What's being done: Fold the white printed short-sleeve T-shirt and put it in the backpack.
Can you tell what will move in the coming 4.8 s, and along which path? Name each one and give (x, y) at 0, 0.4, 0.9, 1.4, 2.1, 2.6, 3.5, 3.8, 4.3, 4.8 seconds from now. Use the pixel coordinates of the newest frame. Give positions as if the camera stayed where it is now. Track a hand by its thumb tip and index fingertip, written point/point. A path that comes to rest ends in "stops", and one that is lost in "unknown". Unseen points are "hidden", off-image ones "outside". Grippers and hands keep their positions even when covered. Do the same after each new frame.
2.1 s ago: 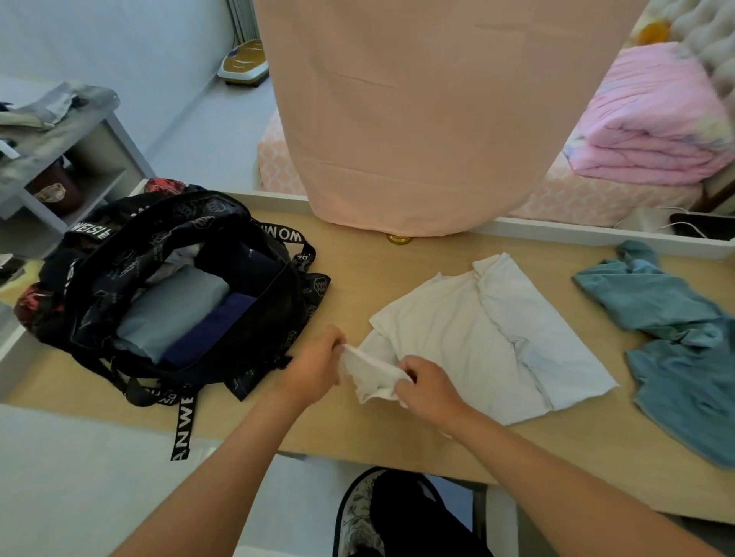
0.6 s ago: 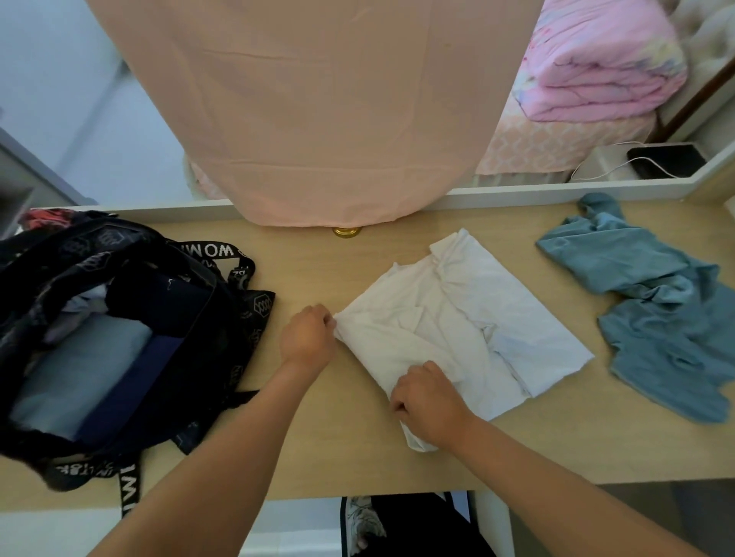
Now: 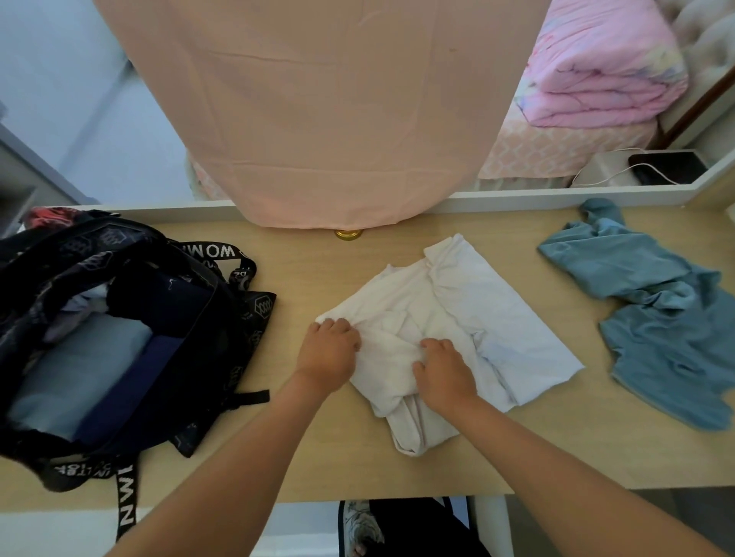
white T-shirt: (446, 342) (444, 340) (444, 333) (442, 337) (425, 363) (418, 362) (421, 353) (419, 351) (413, 356) (414, 358)
left hand: (347, 342)/(357, 339) (390, 319)/(404, 319) (365, 328)/(377, 328) (331, 366)/(342, 362) (372, 323)/(383, 306) (356, 314)/(358, 309) (398, 334)/(403, 315) (373, 323)/(373, 299) (314, 348)/(313, 362) (402, 367)/(387, 323)
right hand: (416, 362)/(421, 344) (420, 380)/(431, 380) (426, 378)/(412, 357) (403, 418)/(397, 401) (485, 325)/(491, 310) (477, 349)/(468, 322) (493, 314)/(488, 315) (492, 324)/(504, 322) (512, 377)/(519, 398) (451, 374)/(451, 334)

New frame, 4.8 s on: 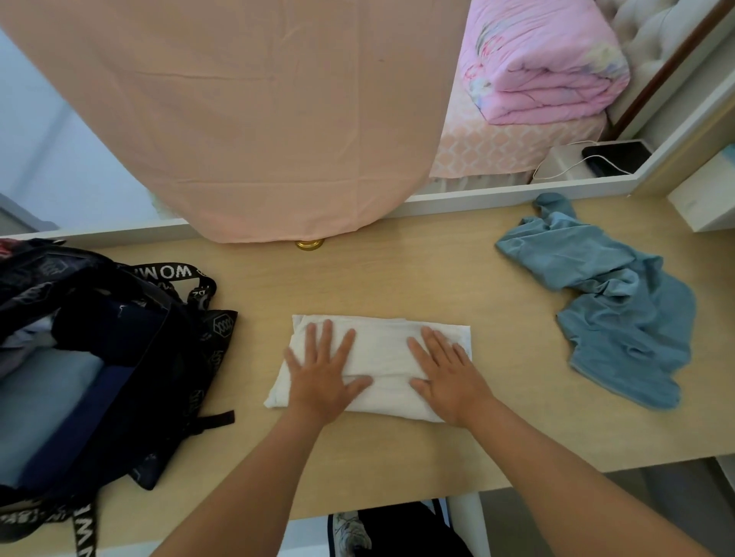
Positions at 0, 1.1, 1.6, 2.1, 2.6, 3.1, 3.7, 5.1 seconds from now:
white T-shirt: (379, 365) (347, 356) (347, 362) (347, 362) (351, 332) (350, 344) (353, 341) (186, 439)
left hand: (367, 375)/(350, 332) (338, 433)/(328, 391) (357, 470)/(359, 406) (306, 372)/(304, 361) (355, 411)/(357, 355) (328, 371)/(325, 364) (348, 340)/(342, 312) (180, 465)/(170, 424)
right hand: (415, 378)/(414, 337) (380, 439)/(360, 381) (388, 417)/(376, 412) (384, 364)/(382, 364) (370, 369)/(358, 343) (374, 368)/(370, 352) (367, 327)/(357, 309) (221, 440)/(207, 422)

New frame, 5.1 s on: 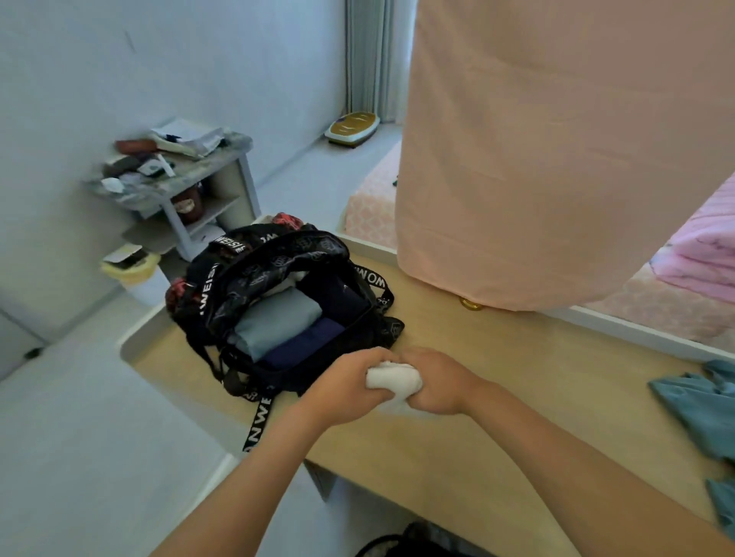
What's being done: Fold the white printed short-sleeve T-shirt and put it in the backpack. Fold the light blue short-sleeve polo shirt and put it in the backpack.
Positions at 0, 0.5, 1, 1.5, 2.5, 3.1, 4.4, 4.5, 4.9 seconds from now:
white T-shirt: (394, 380) (323, 306) (302, 315) (274, 319) (267, 318) (289, 319) hidden hidden hidden
light blue polo shirt: (706, 425) hidden hidden hidden hidden hidden outside outside (701, 430)
left hand: (393, 392)/(399, 363) (291, 298)/(277, 267) (251, 276)/(251, 280) (242, 275)/(249, 262) (266, 282)/(260, 258) (294, 269)/(289, 251) (719, 452)/outside (697, 460)/(723, 441) (589, 435)/(588, 420)
right hand: (407, 396)/(401, 380) (330, 297)/(322, 278) (306, 293)/(293, 274) (278, 284)/(282, 279) (273, 330)/(263, 295) (298, 298)/(301, 278) (680, 507)/(650, 487) (676, 493)/(650, 479) (686, 492)/(662, 449)

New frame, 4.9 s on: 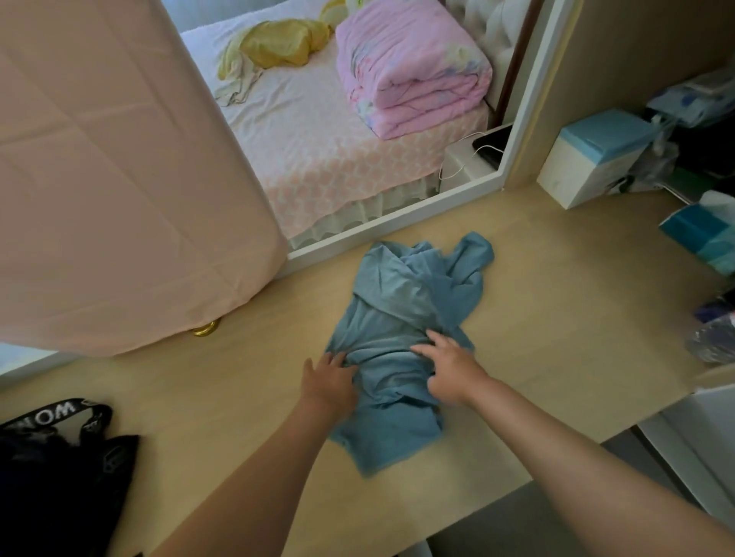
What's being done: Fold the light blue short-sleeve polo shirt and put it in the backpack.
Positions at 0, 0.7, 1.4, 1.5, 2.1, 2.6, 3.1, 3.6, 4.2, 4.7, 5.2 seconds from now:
light blue polo shirt: (399, 339) (278, 394) outside outside outside outside hidden outside (223, 464) (247, 449) (272, 436)
left hand: (356, 386)/(356, 364) (226, 501)/(237, 471) (62, 489)/(76, 462) (14, 487)/(24, 496) outside unknown
right hand: (435, 376)/(411, 345) (294, 438)/(289, 432) (127, 516)/(94, 465) (169, 487)/(143, 486) outside unknown

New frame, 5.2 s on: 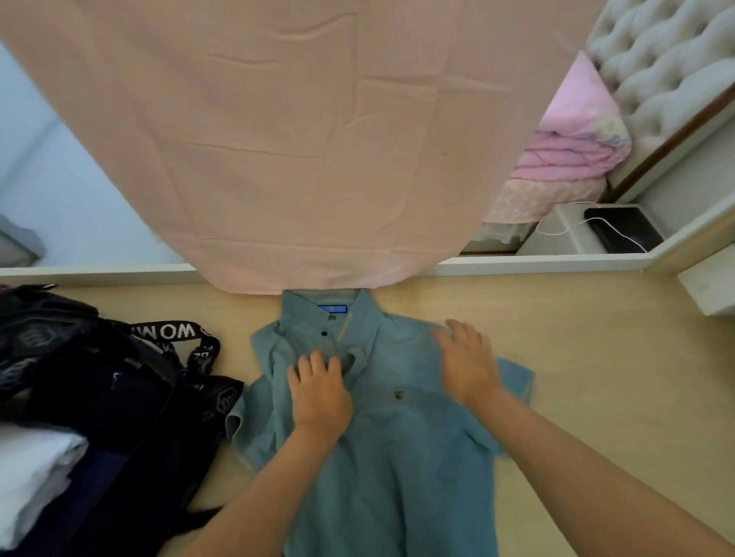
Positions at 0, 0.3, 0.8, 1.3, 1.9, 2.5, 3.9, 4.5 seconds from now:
light blue polo shirt: (385, 436) (385, 444) (374, 440) (384, 422) (382, 454) (380, 480) (394, 421) (381, 404)
left hand: (343, 388)/(334, 361) (318, 384)/(317, 362) (265, 400)/(250, 390) (332, 388)/(319, 335) (282, 471)/(285, 449) outside (313, 449)/(319, 417) (308, 450)/(307, 446)
right hand: (448, 361)/(438, 333) (393, 381)/(391, 353) (351, 383)/(364, 342) (402, 352)/(409, 326) (405, 443)/(408, 395) (429, 546)/(423, 477) (458, 410)/(456, 382) (439, 396)/(438, 395)

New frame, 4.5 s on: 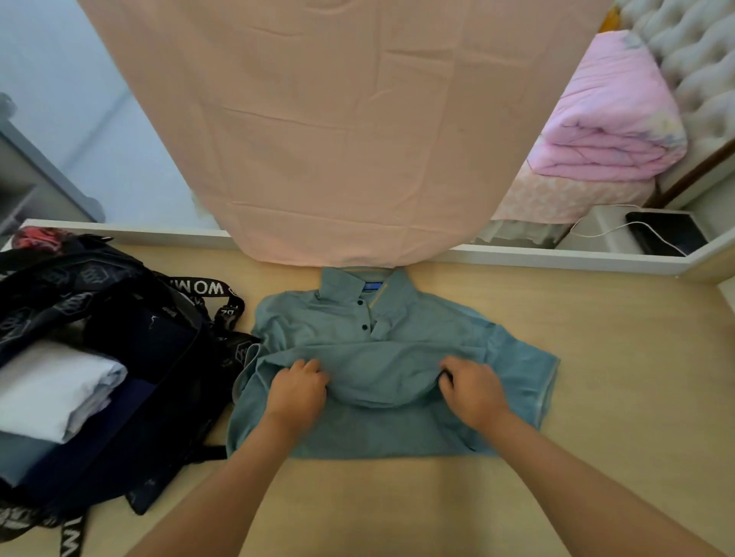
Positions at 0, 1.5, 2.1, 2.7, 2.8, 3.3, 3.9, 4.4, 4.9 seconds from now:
light blue polo shirt: (386, 373) (417, 390) (405, 371) (422, 366) (420, 372) (413, 391) (406, 395) (423, 386) (430, 372)
left hand: (315, 406)/(314, 401) (365, 391)/(343, 368) (305, 294)/(297, 274) (284, 440)/(266, 461) (282, 449)/(277, 460) (244, 459)/(238, 437) (413, 349)/(411, 341) (441, 294)/(435, 291) (476, 320)/(480, 297)
right hand: (443, 372)/(443, 372) (412, 318)/(400, 299) (433, 296)/(419, 270) (364, 418)/(355, 391) (357, 456)/(357, 427) (376, 456)/(371, 457) (515, 380)/(516, 367) (507, 353)/(510, 352) (534, 360)/(539, 334)

